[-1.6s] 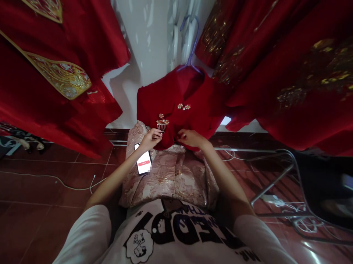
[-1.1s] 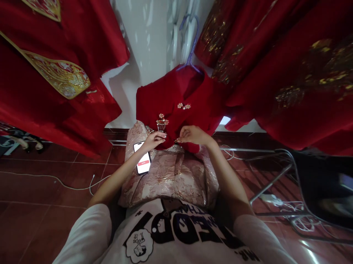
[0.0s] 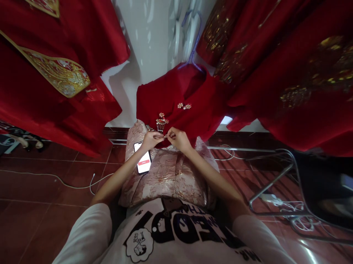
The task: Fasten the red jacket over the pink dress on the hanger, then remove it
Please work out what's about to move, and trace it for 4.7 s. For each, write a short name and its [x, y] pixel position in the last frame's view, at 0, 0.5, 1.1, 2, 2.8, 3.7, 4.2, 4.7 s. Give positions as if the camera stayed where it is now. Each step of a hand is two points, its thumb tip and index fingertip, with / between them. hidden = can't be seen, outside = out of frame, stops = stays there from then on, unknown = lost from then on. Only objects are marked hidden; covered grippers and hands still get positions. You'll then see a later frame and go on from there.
red jacket: [178, 104] [178, 104] [178, 104] [178, 104] [178, 104] [180, 104] [179, 104] [180, 91]
left hand: [167, 140]/[163, 138] [163, 140]/[161, 133] [168, 141]/[165, 139] [171, 139]/[165, 139] [167, 117]/[165, 120] [186, 107]/[186, 105] [182, 110]/[181, 112] [162, 106]/[154, 111]
right hand: [168, 137]/[168, 137] [174, 131]/[174, 130] [178, 130]/[178, 130] [170, 139]/[170, 137] [175, 143]/[175, 140] [175, 144]/[176, 142] [185, 110]/[184, 108] [183, 100]/[201, 94]

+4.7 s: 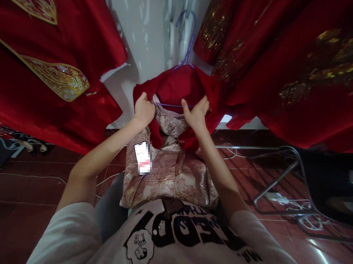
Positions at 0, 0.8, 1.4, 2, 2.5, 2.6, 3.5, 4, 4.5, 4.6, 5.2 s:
red jacket: [178, 92] [181, 100] [144, 122] [144, 122] [144, 122] [144, 122] [144, 122] [144, 122] [144, 122] [144, 122] [144, 133]
left hand: [160, 107]/[152, 112] [138, 85]/[139, 95] [138, 94]/[138, 102] [169, 113]/[168, 115] [175, 119]/[173, 122] [175, 119]/[173, 123] [175, 117]/[176, 119] [131, 98]/[134, 103] [140, 88]/[142, 92] [148, 87]/[148, 91] [149, 119]/[148, 114]
right hand: [181, 100]/[200, 94] [215, 101]/[225, 105] [238, 99]/[231, 98] [215, 120]/[216, 118] [240, 106]/[237, 104] [240, 107]/[239, 104] [220, 89]/[216, 91] [221, 89]/[218, 92] [220, 91]/[218, 95] stops

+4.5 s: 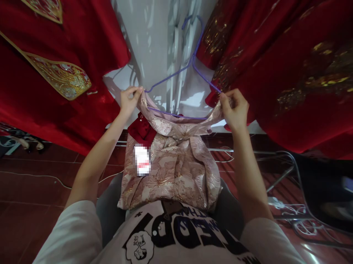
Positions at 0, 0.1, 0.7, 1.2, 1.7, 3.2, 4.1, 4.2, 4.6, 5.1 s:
red jacket: [142, 131] [142, 131] [144, 134] [135, 114] [155, 99] [174, 97] [183, 102] [183, 102] [180, 99] [180, 107]
pink brocade dress: [172, 162] [172, 162] [172, 163] [171, 163] hidden [171, 176] stops
left hand: [142, 88]/[144, 92] [150, 87]/[150, 92] [150, 120]/[149, 114] [130, 77]/[123, 90] [158, 67]/[153, 82] [161, 79]/[154, 91] [162, 91]/[161, 97] [162, 91]/[161, 97] [162, 100]/[161, 105] [177, 97]/[177, 106]

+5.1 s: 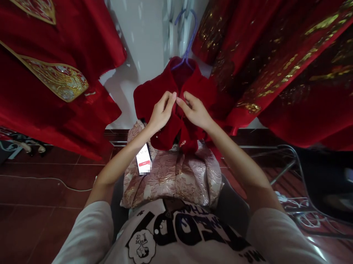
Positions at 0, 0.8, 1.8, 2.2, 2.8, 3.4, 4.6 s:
left hand: [174, 95]/[175, 104] [171, 116]/[171, 117] [176, 118]/[177, 119] [168, 118]/[176, 118] [161, 128]/[165, 121] [164, 128]/[167, 121] [164, 126]/[164, 122]
right hand: [176, 99]/[185, 107] [176, 113]/[177, 109] [179, 118]/[177, 108] [188, 130]/[185, 111] [209, 111]/[214, 103] [175, 128]/[177, 125] [166, 126]/[169, 123]

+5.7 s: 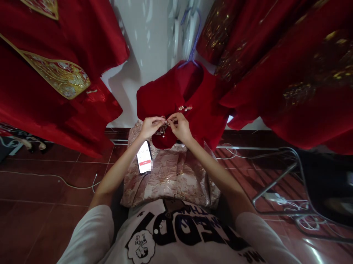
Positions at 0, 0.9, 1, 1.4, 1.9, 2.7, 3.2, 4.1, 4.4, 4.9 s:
left hand: [163, 122]/[165, 121] [167, 142]/[168, 136] [167, 142]/[167, 138] [167, 140]/[166, 139] [169, 140]/[165, 138] [168, 142]/[166, 138] [169, 140]/[166, 141] [173, 141]/[166, 136] [165, 121]/[164, 122] [179, 120]/[180, 116]
right hand: [169, 121]/[169, 120] [180, 141]/[181, 140] [179, 142]/[180, 140] [177, 142]/[180, 138] [169, 138]/[172, 134] [175, 134]/[175, 128] [176, 135]/[176, 133] [174, 144]/[173, 140] [181, 147]/[178, 143] [183, 149]/[181, 146]

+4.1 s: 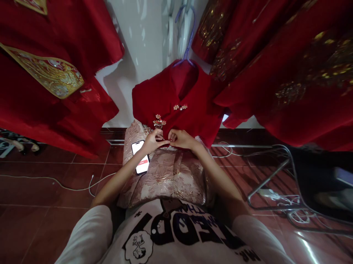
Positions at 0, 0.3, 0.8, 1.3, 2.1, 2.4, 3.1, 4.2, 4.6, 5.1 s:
red jacket: [175, 104] [175, 105] [175, 105] [176, 103] [175, 95] [177, 89] [180, 101] [143, 130] stops
pink brocade dress: [167, 173] [167, 173] [167, 173] [167, 173] [167, 173] [167, 173] [170, 164] [171, 162] stops
left hand: [170, 141]/[162, 135] [162, 120]/[160, 121] [175, 120]/[176, 115] [184, 110]/[182, 108] [158, 113]/[154, 117] unknown
right hand: [171, 143]/[169, 140] [177, 146]/[175, 143] [180, 149]/[178, 146] [180, 146]/[177, 143] [173, 100]/[193, 91] [196, 101]/[209, 96] [213, 98]/[220, 102] unknown

